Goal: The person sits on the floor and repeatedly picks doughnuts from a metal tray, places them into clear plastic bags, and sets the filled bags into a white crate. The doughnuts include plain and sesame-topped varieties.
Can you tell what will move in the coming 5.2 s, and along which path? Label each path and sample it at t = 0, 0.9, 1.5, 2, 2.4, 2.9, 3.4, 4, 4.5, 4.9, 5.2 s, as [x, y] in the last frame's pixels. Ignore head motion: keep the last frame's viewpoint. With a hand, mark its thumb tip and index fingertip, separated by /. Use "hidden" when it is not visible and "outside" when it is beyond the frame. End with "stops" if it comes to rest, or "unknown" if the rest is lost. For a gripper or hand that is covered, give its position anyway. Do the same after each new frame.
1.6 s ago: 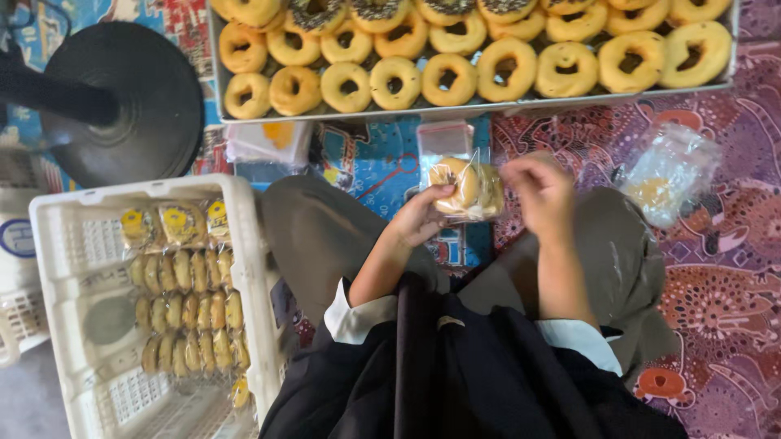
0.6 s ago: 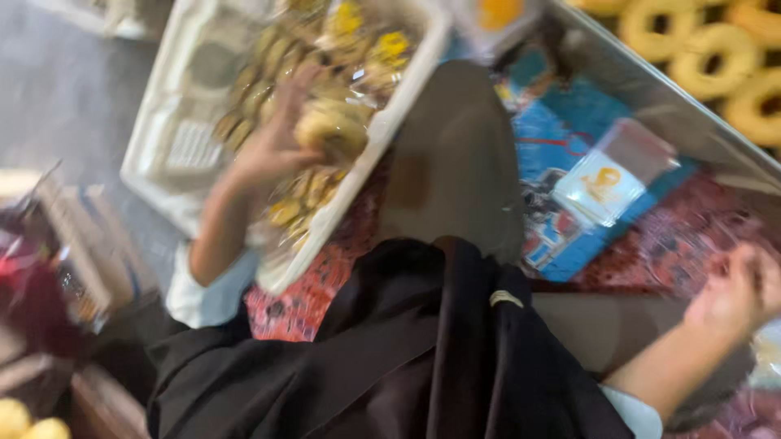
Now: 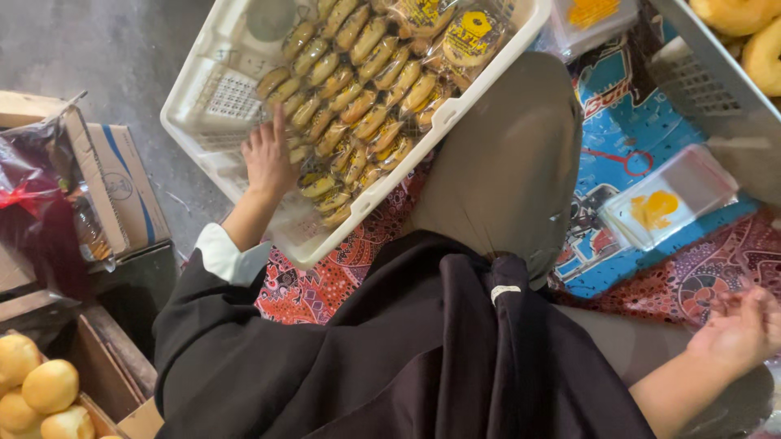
stack of bagged doughnuts: [297, 152] [320, 174] stops
sprinkle-topped doughnut: hidden outside outside outside [733, 299] outside [681, 379] [638, 271] [600, 227] [776, 301] [776, 301]
clear plastic bag with yellow logo: hidden [681, 219] [717, 210] outside outside outside [707, 383] [645, 274] [605, 230] [779, 302] [779, 302]
left hand: [295, 167]/[273, 106] [660, 214]/[710, 171] [677, 173]/[692, 197] outside outside [773, 288]/outside [693, 359]/[689, 350] [631, 228]/[632, 233] [564, 236]/[579, 206] [639, 235]/[701, 185] [650, 237]/[701, 176]
right hand: [748, 298]/[751, 298] [700, 216]/[722, 199] [659, 277]/[687, 244] outside [759, 335]/[750, 298] [766, 334]/outside outside [687, 269]/[663, 253] [609, 240]/[620, 228] [717, 235]/[748, 221] [676, 226]/[687, 222]

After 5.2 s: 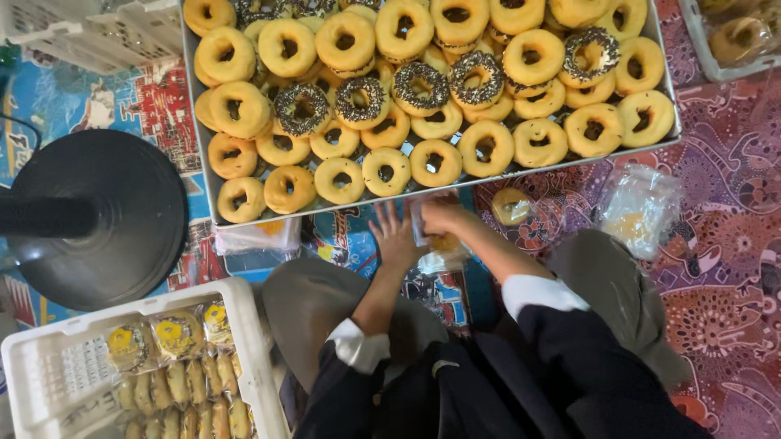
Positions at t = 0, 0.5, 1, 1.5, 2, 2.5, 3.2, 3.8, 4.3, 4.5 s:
sprinkle-topped doughnut: [533, 56] [532, 51] [485, 286] [466, 276] [488, 341] [487, 386] [381, 351] [512, 207] stops
clear plastic bag with yellow logo: [442, 238] [381, 263] [420, 226] [445, 253] [485, 324] [487, 376] [380, 348] [512, 207] stops
clear plastic bag with yellow logo: hidden hidden hidden hidden hidden hidden hidden [437, 240] [396, 249] [409, 238]
left hand: [434, 245]/[403, 198] [358, 236]/[382, 234] [390, 211]/[415, 200] [453, 261]/[454, 243] [462, 302]/[482, 298] [482, 410]/[504, 392] [372, 380]/[367, 368] [429, 251]/[410, 202] [375, 233]/[401, 227] [384, 230]/[414, 218]
right hand: [435, 224]/[437, 214] [527, 97]/[524, 58] [515, 263]/[483, 243] [485, 296]/[504, 248] [501, 329]/[488, 314] [478, 397]/[463, 367] [392, 342]/[388, 321] [415, 224]/[407, 214] [474, 262]/[470, 230] [551, 95]/[651, 13]

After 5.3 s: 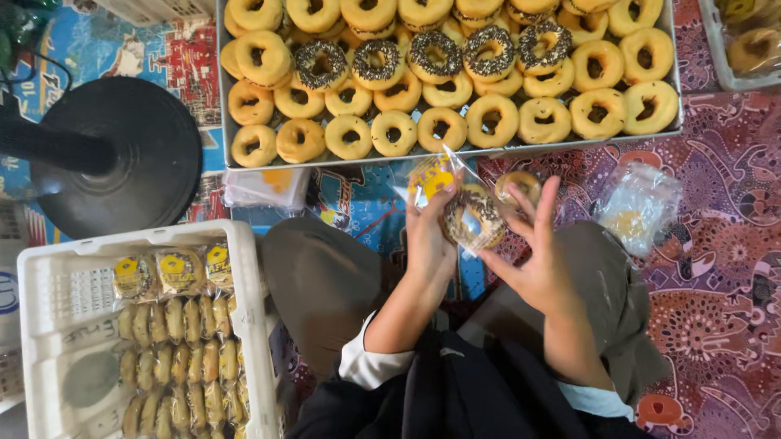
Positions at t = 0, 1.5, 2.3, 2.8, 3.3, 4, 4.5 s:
sprinkle-topped doughnut: [473, 217] [424, 310] [520, 182] hidden hidden hidden hidden
clear plastic bag with yellow logo: [442, 193] [427, 311] [520, 182] hidden hidden hidden hidden
stack of bagged doughnuts: hidden hidden [519, 185] [484, 244] [262, 360] outside outside
left hand: [454, 192]/[441, 169] [393, 282]/[406, 281] [510, 183]/[495, 176] [496, 268]/[452, 201] [275, 386]/[181, 340] outside [212, 435]/outside
right hand: [472, 247]/[550, 170] [442, 269]/[423, 270] [528, 184]/[543, 181] [493, 213]/[481, 203] [389, 287]/[389, 308] [403, 251]/[398, 265] [445, 235]/[439, 251]

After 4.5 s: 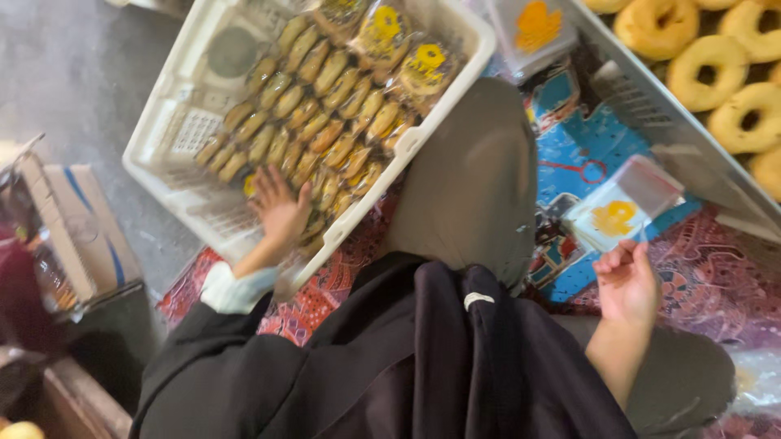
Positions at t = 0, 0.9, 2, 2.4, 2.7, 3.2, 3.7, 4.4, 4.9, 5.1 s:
sprinkle-topped doughnut: outside outside [759, 311] [756, 287] [737, 292] [673, 372] [622, 332] [555, 225] [744, 291] [744, 291]
clear plastic bag with yellow logo: hidden [627, 231] [743, 211] [757, 270] [757, 306] [698, 375] [632, 336] [560, 228] [744, 291] [744, 291]
left hand: [307, 185]/[266, 163] [593, 230]/[641, 180] [727, 173]/[752, 191] [764, 268]/[769, 242] [739, 294]/[757, 252] [687, 349]/[692, 345] [669, 281]/[672, 290] [531, 242]/[531, 216] [604, 232]/[651, 184] [642, 226]/[655, 164]
right hand: [652, 253]/[629, 259] [629, 201]/[639, 193] [742, 342]/outside [730, 319]/outside [780, 332]/outside outside [655, 313]/[636, 291] [581, 240]/[595, 228] [624, 201]/[636, 185] [636, 214]/[638, 217]

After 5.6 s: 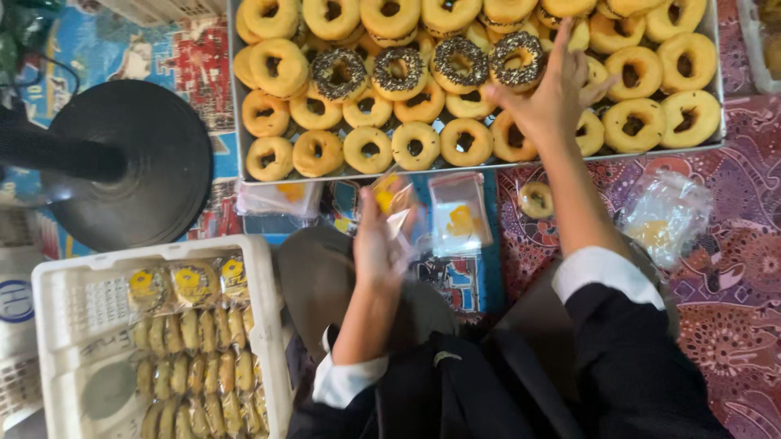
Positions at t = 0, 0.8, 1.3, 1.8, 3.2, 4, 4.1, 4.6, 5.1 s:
sprinkle-topped doughnut: [516, 61] [465, 214] [493, 286] [527, 333] [546, 196] stops
clear plastic bag with yellow logo: [393, 210] [462, 212] [493, 276] [528, 330] [546, 196] stops
sprinkle-topped doughnut: [460, 63] [460, 63] [460, 63] [460, 63] [460, 63] [460, 63] [460, 63] [482, 188] [463, 222]
clear plastic bag with yellow logo: hidden hidden hidden hidden [464, 224] [422, 233] [388, 226] [384, 192] [463, 231]
left hand: [361, 193]/[396, 183] [471, 221]/[477, 205] [470, 248]/[486, 243] [489, 361]/[512, 352] [453, 239]/[440, 187] [398, 211]/[408, 198] [363, 204]/[390, 200] [364, 178]/[390, 159] [466, 206]/[458, 184]
right hand: [491, 96]/[577, 27] [473, 255]/[563, 217] [516, 249]/[510, 234] [528, 343]/[510, 292] [444, 195]/[438, 180] [438, 284]/[430, 239] [439, 263]/[429, 231] [476, 213]/[578, 128] [492, 258]/[575, 200]

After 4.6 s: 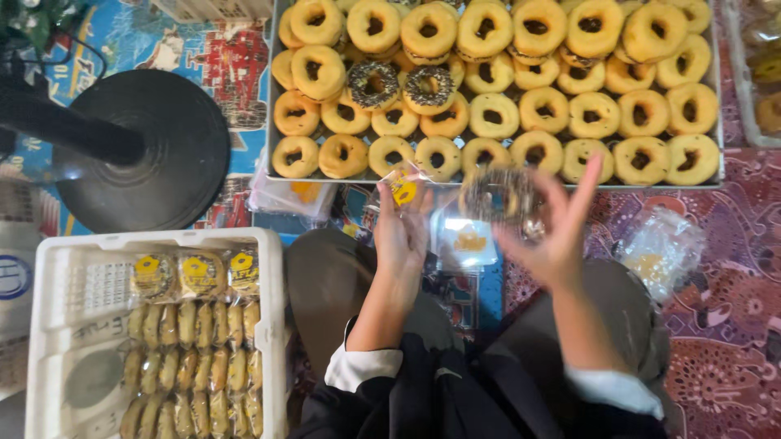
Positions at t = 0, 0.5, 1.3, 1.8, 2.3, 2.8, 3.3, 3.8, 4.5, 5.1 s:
sprinkle-topped doughnut: [498, 196] [475, 223] [512, 347] [471, 329] [479, 268] [539, 208] [541, 217] stops
clear plastic bag with yellow logo: [405, 195] [474, 224] [521, 345] [473, 332] [480, 268] [539, 209] [541, 218] stops
sprinkle-topped doughnut: [430, 88] [430, 88] [430, 88] [430, 88] [430, 88] [430, 88] [430, 88] [430, 88] [454, 225] [496, 285]
clear plastic bag with yellow logo: hidden hidden hidden hidden hidden hidden [460, 247] [353, 233] [447, 219] [495, 285]
left hand: [381, 184]/[406, 168] [479, 215]/[471, 194] [518, 332]/[528, 329] [440, 300]/[447, 302] [463, 272]/[459, 259] [491, 221]/[487, 204] [449, 242]/[427, 198] [333, 213]/[359, 204] [457, 222]/[463, 208] [486, 270]/[486, 253]
right hand: [489, 221]/[588, 147] [504, 264]/[587, 209] [589, 291]/[601, 246] [495, 291]/[482, 290] [489, 270]/[493, 256] [537, 217]/[560, 201] [447, 228]/[444, 221] [401, 141]/[450, 66] [458, 266]/[519, 205] [520, 270]/[515, 260]

